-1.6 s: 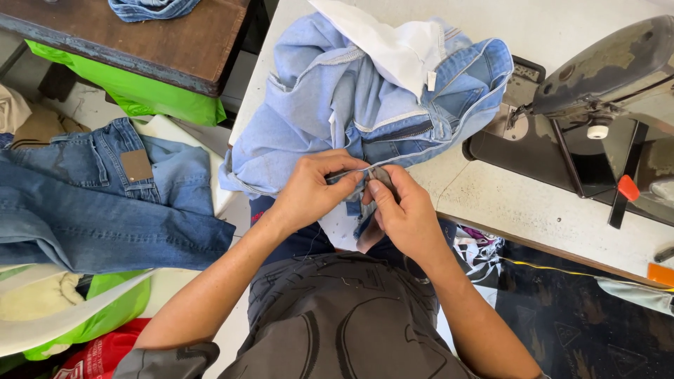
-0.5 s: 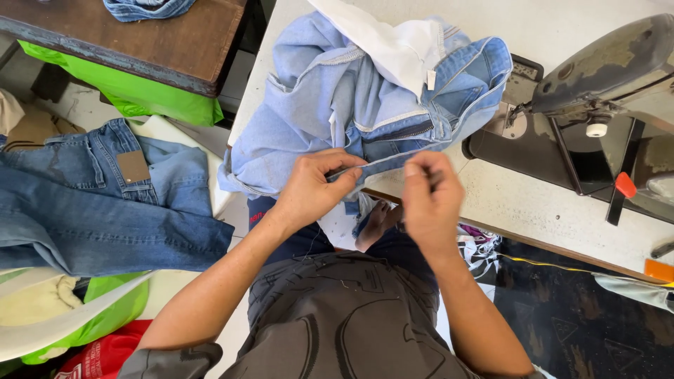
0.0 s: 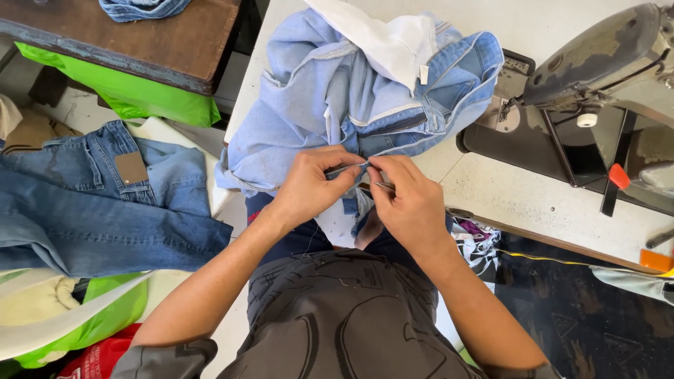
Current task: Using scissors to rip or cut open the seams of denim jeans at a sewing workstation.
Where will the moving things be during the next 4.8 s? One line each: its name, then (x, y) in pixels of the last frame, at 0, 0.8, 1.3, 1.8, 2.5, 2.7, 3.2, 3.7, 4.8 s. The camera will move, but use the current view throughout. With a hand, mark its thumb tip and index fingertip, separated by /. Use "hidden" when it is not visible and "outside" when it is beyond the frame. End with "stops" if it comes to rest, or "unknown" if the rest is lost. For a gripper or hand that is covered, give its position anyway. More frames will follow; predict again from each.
large metal scissors: (392, 189) (435, 181) (438, 196) (440, 190) (397, 197) (397, 197) (390, 186) (410, 201) (402, 192)
left hand: (358, 171)/(364, 163) (362, 169)/(374, 164) (357, 170)/(368, 163) (359, 169)/(369, 160) (364, 167)/(372, 158) (364, 167)/(370, 158) (361, 168)/(368, 160) (362, 168)/(371, 162) (368, 163)/(377, 158)
right hand: (371, 169)/(371, 164) (385, 161)/(382, 166) (382, 167)/(377, 166) (398, 163)/(397, 165) (379, 172)/(369, 179) (378, 172)/(368, 177) (369, 167)/(363, 173) (387, 160)/(382, 165) (387, 173)/(378, 171)

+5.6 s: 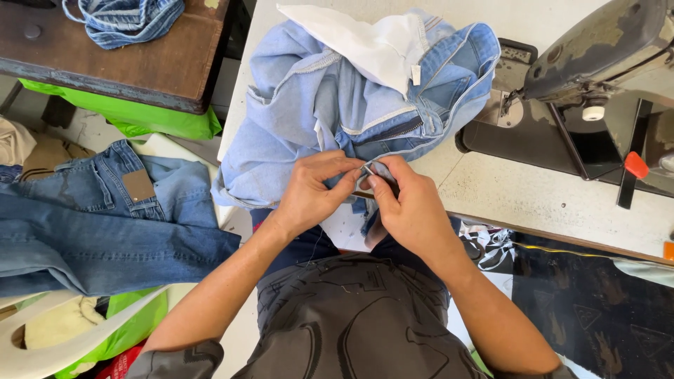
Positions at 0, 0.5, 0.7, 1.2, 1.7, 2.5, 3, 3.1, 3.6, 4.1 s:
light blue denim jeans: (348, 105) (347, 101) (348, 100) (346, 97) (344, 93) (341, 109) (343, 108) (345, 108) (350, 102) (410, 21)
large metal scissors: (392, 189) (389, 186) (386, 213) (390, 175) (386, 193) (415, 212) (399, 214) (396, 214) (420, 237) (505, 174)
left hand: (360, 171)/(369, 169) (360, 166)/(367, 163) (357, 160)/(365, 156) (356, 158)/(363, 158) (352, 154)/(359, 151) (358, 171)/(362, 170) (365, 181)/(368, 179) (367, 182)/(369, 179) (358, 174)/(365, 168) (383, 66)/(384, 60)
right hand: (373, 179)/(368, 173) (369, 169)/(365, 167) (368, 166)/(363, 171) (369, 162)/(368, 160) (365, 138)/(362, 151) (402, 170)/(400, 175) (375, 178)/(373, 183) (378, 176)/(378, 183) (421, 169)/(410, 174) (440, 148)/(451, 150)

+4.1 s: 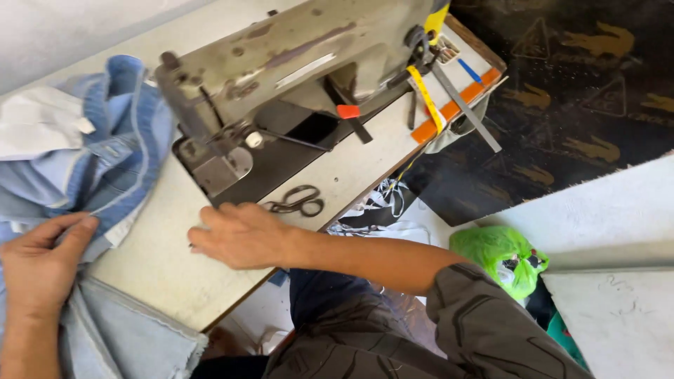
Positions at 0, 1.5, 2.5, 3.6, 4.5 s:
light blue denim jeans: (79, 179) (54, 242) (42, 240) (19, 255) (24, 251)
blue seam ripper: (469, 69) (109, 233) (51, 229) (46, 232) (42, 241)
left hand: (99, 226)/(96, 220) (85, 216)/(91, 202) (79, 214)/(82, 198) (76, 224)/(79, 213) (80, 223)/(85, 209)
right hand: (193, 247)/(208, 235) (161, 224)/(146, 216) (87, 215)/(67, 209) (90, 207)/(81, 213) (87, 219)/(84, 229)

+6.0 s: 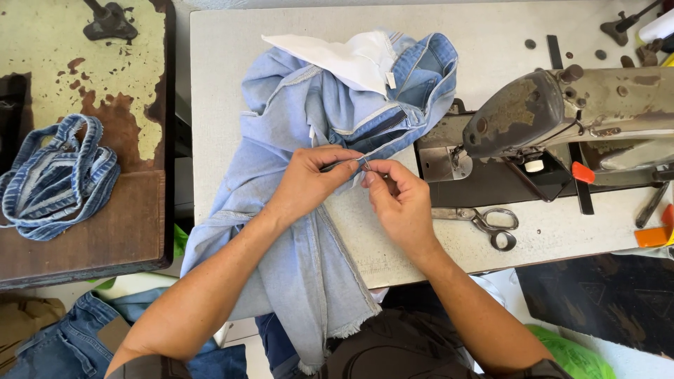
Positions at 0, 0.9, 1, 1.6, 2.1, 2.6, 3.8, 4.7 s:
light blue denim jeans: (311, 158) (311, 167) (308, 164) (308, 168) (307, 163) (309, 166) (294, 188) (291, 186)
large metal scissors: (472, 216) (472, 216) (472, 216) (472, 216) (472, 216) (472, 216) (472, 216) (442, 211)
blue seam ripper: (381, 177) (459, 146) (454, 164) (397, 178) (411, 170) (553, 202) (524, 187) (516, 189)
left hand: (359, 163)/(366, 156) (359, 182)/(369, 176) (356, 169)/(365, 163) (358, 173)/(368, 167) (356, 169)/(365, 163) (339, 164)/(347, 158) (398, 204)/(381, 182) (360, 184)/(353, 188)
right hand: (371, 174)/(363, 170) (495, 120)/(439, 147) (437, 154)/(419, 154) (377, 166)/(375, 168) (388, 157)/(385, 164) (547, 182)/(537, 192) (523, 210)/(514, 195) (405, 211)/(412, 201)

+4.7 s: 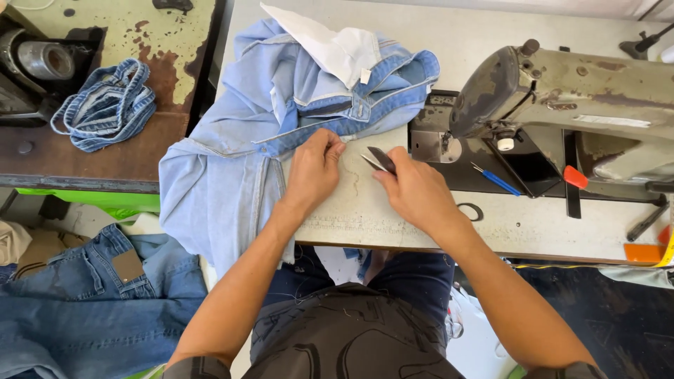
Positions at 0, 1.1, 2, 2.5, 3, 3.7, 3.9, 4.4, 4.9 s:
light blue denim jeans: (279, 128) (285, 130) (317, 167) (300, 234) (268, 319) (308, 242) (308, 235) (317, 224) (304, 228)
large metal scissors: (416, 181) (404, 177) (479, 204) stops
blue seam ripper: (497, 180) (497, 180) (497, 180) (497, 180) (497, 180) (497, 180) (497, 180) (495, 181) (344, 172)
left hand: (344, 143)/(338, 148) (327, 163)/(321, 172) (374, 229)/(374, 225) (296, 186)/(273, 157) (226, 230)/(235, 248) (248, 174)/(244, 178) (301, 167)/(295, 153) (336, 174)/(337, 164) (333, 176)/(335, 164)
right hand: (379, 173)/(389, 167) (369, 168)/(382, 165) (375, 205)/(355, 205) (393, 238)/(375, 219) (350, 280)/(344, 270) (393, 153)/(398, 153) (389, 160)/(394, 153) (494, 183)/(500, 176) (346, 175)/(337, 169)

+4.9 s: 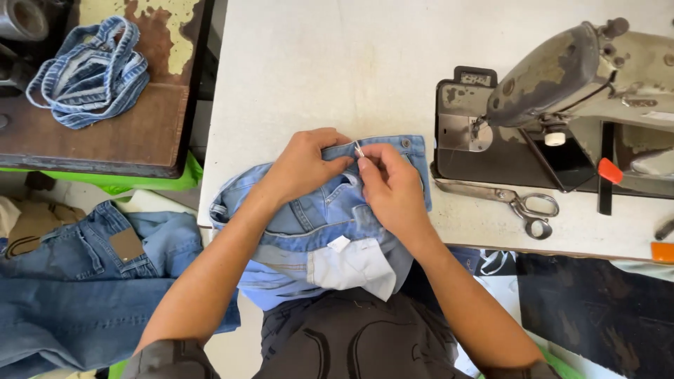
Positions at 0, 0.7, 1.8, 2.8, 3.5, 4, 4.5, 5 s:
light blue denim jeans: (321, 221) (320, 218) (327, 220) (322, 222) (322, 222) (345, 223) (329, 218) (332, 216)
large metal scissors: (505, 197) (505, 197) (505, 197) (464, 185) (469, 199) (529, 198) (536, 192) (536, 192)
blue seam ripper: (365, 160) (361, 165) (363, 161) (457, 180) hidden hidden hidden hidden
left hand: (353, 164)/(355, 151) (351, 161)/(355, 146) (267, 43)/(283, 54) (320, 74)/(334, 79) (295, 115)/(291, 79) (363, 171)/(347, 164) (351, 156)/(353, 155) (356, 160)/(360, 161)
right hand: (369, 165)/(359, 157) (362, 169)/(353, 162) (363, 164)/(356, 158) (435, 177)/(435, 173) (422, 184)/(430, 181) (495, 193)/(499, 176) (369, 180)/(356, 179) (366, 177)/(353, 178)

